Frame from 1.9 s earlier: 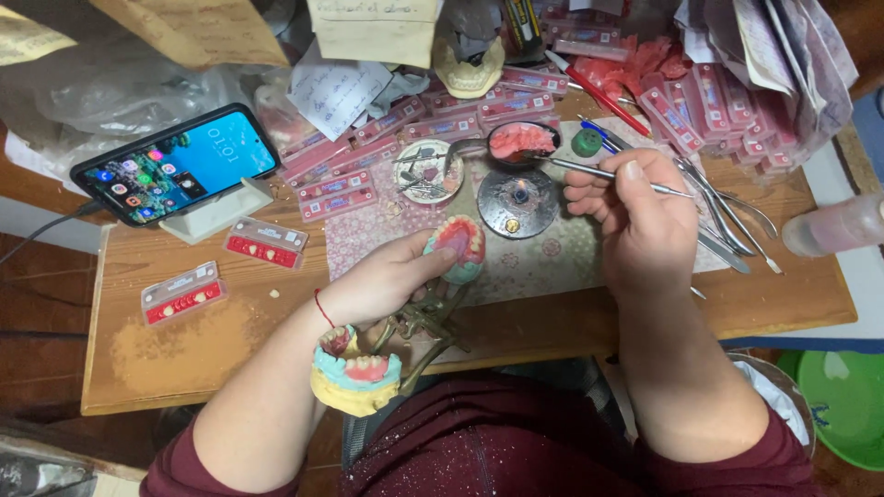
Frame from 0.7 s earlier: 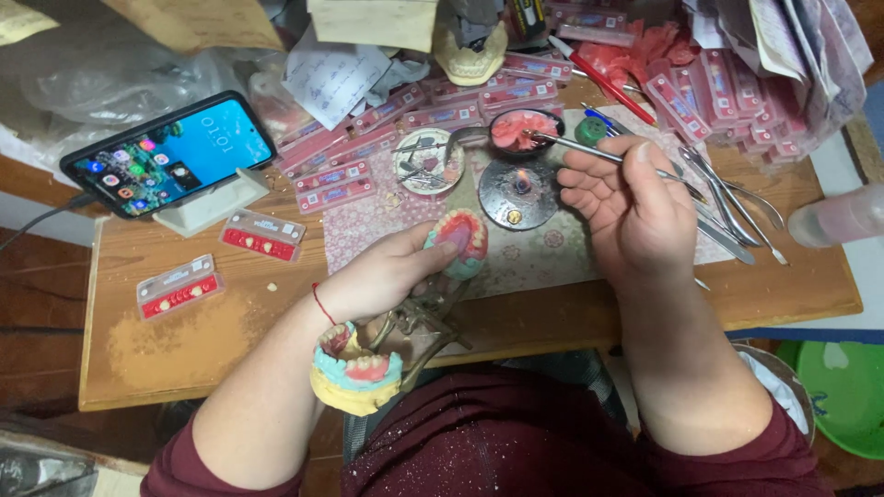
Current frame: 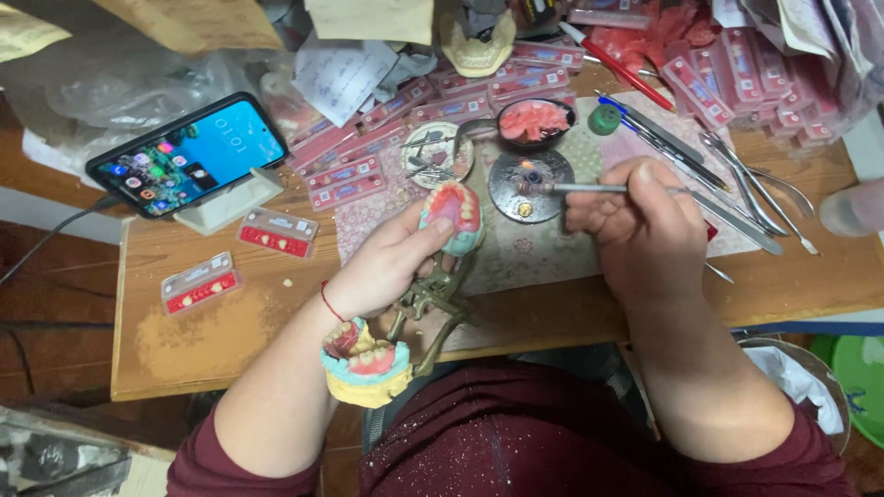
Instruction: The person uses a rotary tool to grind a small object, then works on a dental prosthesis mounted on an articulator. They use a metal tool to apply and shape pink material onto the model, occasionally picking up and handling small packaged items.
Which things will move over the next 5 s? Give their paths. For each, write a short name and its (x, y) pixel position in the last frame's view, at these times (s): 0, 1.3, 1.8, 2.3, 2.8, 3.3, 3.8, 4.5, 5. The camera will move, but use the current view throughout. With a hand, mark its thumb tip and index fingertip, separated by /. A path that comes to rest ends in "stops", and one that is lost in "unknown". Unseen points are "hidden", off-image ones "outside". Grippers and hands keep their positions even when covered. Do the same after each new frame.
metal wax spatula: (608, 188) (597, 243) (643, 149) (644, 149) (645, 149) (621, 170) (567, 239) (561, 243) (569, 240)
right hand: (645, 170)/(614, 175) (595, 245)/(569, 246) (658, 140)/(629, 140) (667, 138)/(635, 138) (676, 140)/(642, 138) (652, 161)/(619, 163) (593, 244)/(560, 241) (584, 255)/(561, 254) (593, 251)/(569, 251)

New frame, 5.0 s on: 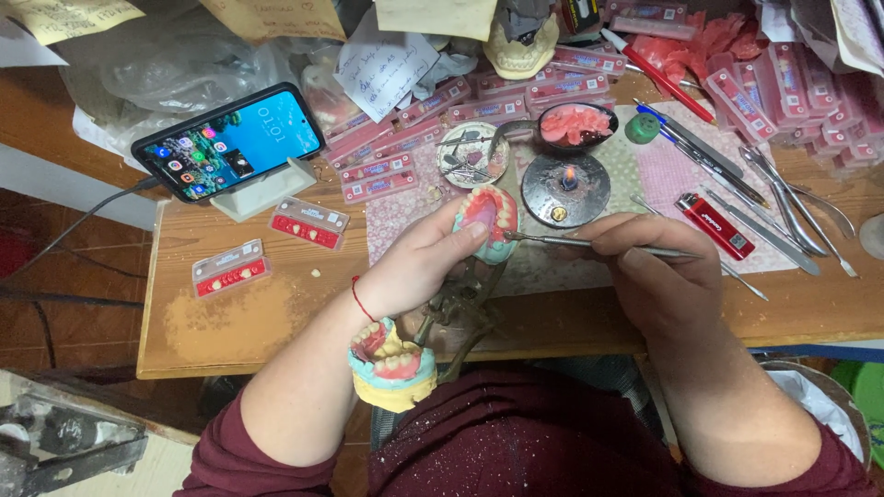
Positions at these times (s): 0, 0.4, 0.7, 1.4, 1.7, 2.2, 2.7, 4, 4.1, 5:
brass articulator with denture models: (447, 301) (446, 299) (445, 299) (450, 289) (447, 283) (387, 246) (268, 265) (172, 352) (163, 358) (191, 351)
metal wax spatula: (602, 244) (611, 242) (611, 242) (696, 157) (698, 164) (640, 211) (661, 226) stops
left hand: (482, 227)/(508, 210) (481, 227)/(503, 207) (481, 228)/(501, 211) (473, 211)/(492, 204) (457, 200)/(472, 186) (351, 170)/(351, 155) (178, 249)/(180, 220) (77, 381)/(94, 342) (68, 389)/(83, 349) (106, 367)/(120, 331)
right hand: (627, 257)/(601, 256) (647, 245)/(608, 245) (649, 238)/(607, 240) (721, 149)/(688, 141) (707, 164)/(684, 155) (650, 237)/(642, 226) (516, 352)/(502, 337) (441, 342)/(438, 330) (378, 314)/(377, 303) (366, 287)/(373, 274)

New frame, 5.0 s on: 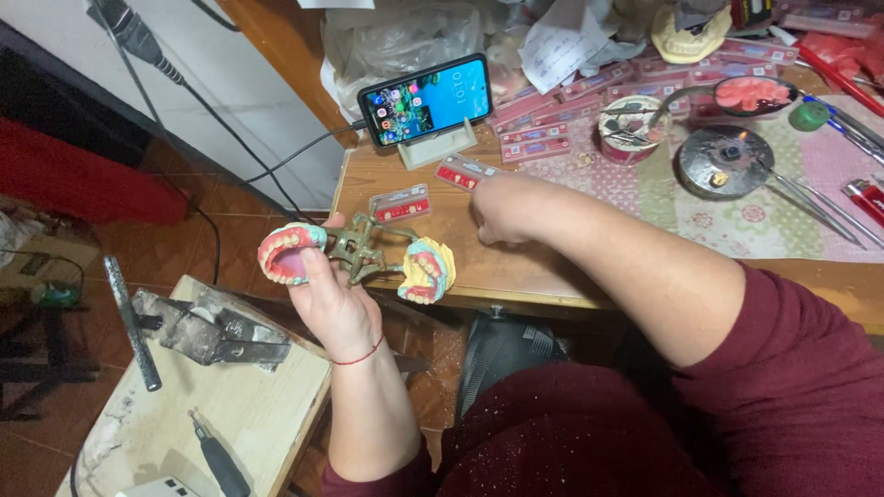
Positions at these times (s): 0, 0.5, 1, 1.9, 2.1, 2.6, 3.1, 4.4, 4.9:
brass articulator with denture models: (359, 254) (441, 228) (556, 207) (526, 204) (530, 203) (550, 207) (544, 214) (560, 208) (604, 228)
small artificial tooth: hidden hidden hidden (574, 169) (576, 170) (594, 164) (586, 170) hidden hidden
left hand: (304, 250)/(312, 228) (399, 217)/(401, 199) (520, 195)/(521, 176) (528, 206)/(528, 185) (532, 202)/(534, 177) (533, 200)/(539, 177) (526, 206)/(530, 185) (513, 177)/(511, 158) (597, 211)/(588, 151)
right hand: (488, 238)/(493, 230) (548, 199)/(547, 189) (605, 201)/(596, 184) (567, 189)/(564, 166) (566, 194)/(566, 166) (570, 190)/(578, 163) (569, 191)/(575, 172) (623, 269)/(627, 198) (620, 297)/(655, 168)

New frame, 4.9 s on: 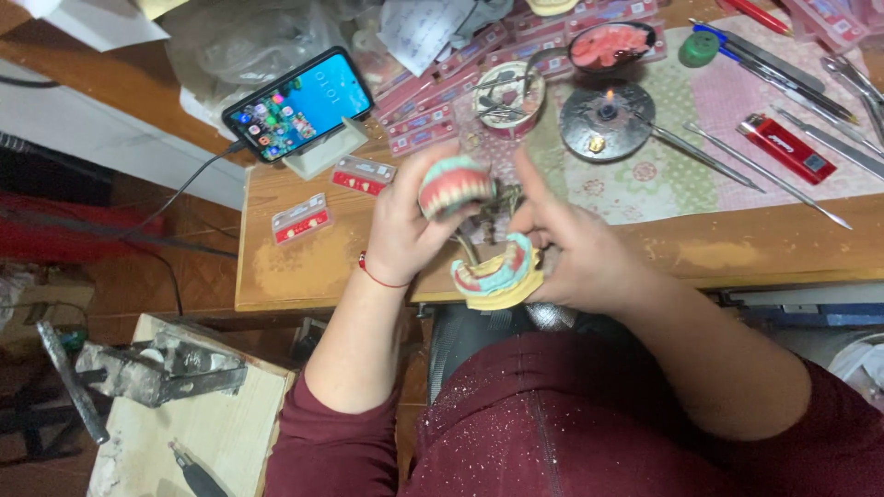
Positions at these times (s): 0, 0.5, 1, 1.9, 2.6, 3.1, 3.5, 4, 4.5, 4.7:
brass articulator with denture models: (481, 225) (496, 248) (497, 242) (491, 239) (493, 242) (495, 245) (497, 246) (501, 239) stops
left hand: (475, 206)/(448, 145) (503, 242)/(484, 200) (499, 243)/(482, 191) (495, 246)/(466, 195) (484, 236)/(466, 202) (493, 240)/(474, 204) (492, 241)/(476, 207) (472, 338)/(482, 204) (486, 320)/(480, 199) (484, 323)/(480, 199)
right hand: (507, 295)/(523, 153) (496, 294)/(501, 189) (500, 292)/(511, 188) (499, 288)/(511, 243) (499, 287)/(524, 246) stops

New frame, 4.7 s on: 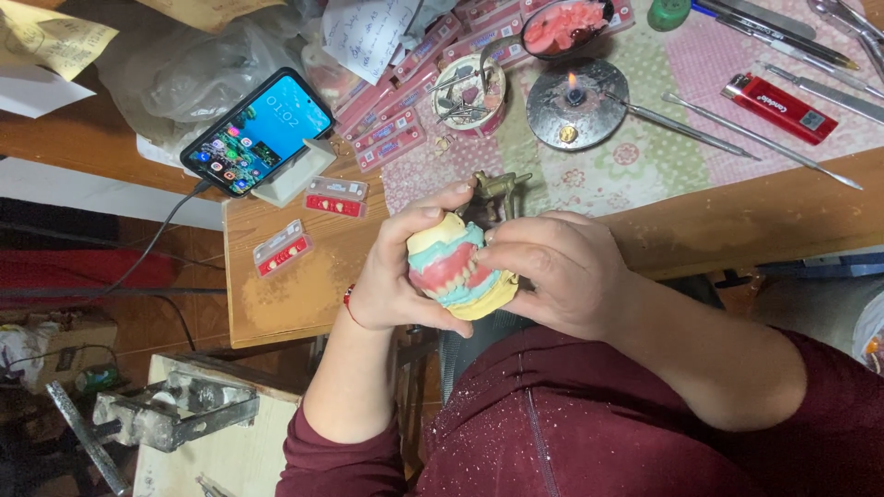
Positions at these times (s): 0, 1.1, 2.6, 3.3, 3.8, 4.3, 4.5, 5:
brass articulator with denture models: (466, 248) (464, 247) (465, 241) (465, 247) (264, 295) (213, 366) (211, 378) (343, 291)
left hand: (466, 335)/(439, 213) (464, 335)/(434, 213) (466, 327)/(435, 197) (483, 315)/(434, 198) (223, 365)/(211, 260) (154, 419)/(184, 332) (163, 439)/(203, 348) (311, 317)/(310, 259)
right hand: (481, 299)/(487, 256) (477, 298)/(487, 245) (480, 294)/(483, 234) (478, 291)/(516, 241) (613, 167)/(656, 178) (392, 387)/(344, 313) (420, 377)/(375, 304) outside

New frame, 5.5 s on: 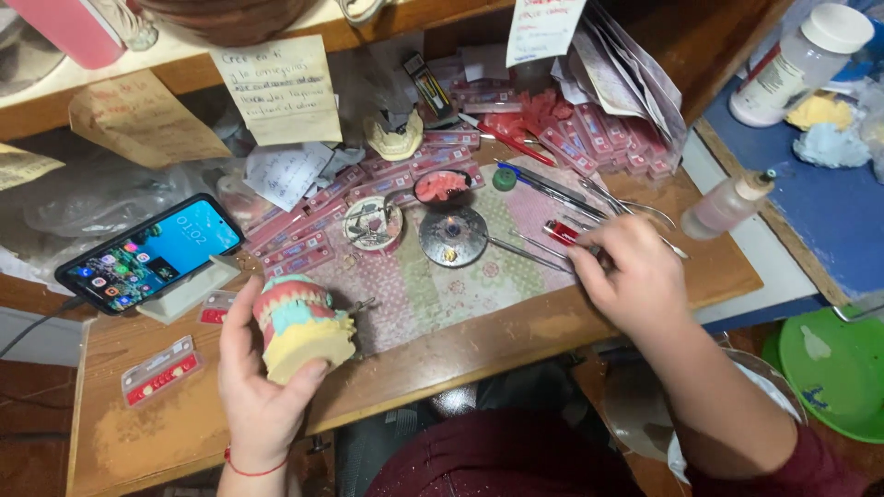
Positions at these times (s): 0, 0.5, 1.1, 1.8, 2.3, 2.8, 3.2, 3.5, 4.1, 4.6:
brass articulator with denture models: (307, 326) (332, 330) (314, 337) (315, 348) stops
red and clear denture tooth case: (218, 309) (218, 309) (218, 309) (218, 309) (230, 321) (170, 368) (409, 485) (436, 492) (557, 482) (634, 471)
left hand: (321, 357)/(254, 284) (344, 369)/(303, 312) (342, 399)/(292, 346) (305, 418)/(287, 380) (221, 348)/(205, 341) (190, 402)/(165, 398) outside/(380, 490) outside/(420, 461) outside/(546, 469) outside/(633, 468)
right hand: (574, 249)/(587, 241) (497, 141)/(500, 125) (489, 120)/(488, 113) unknown

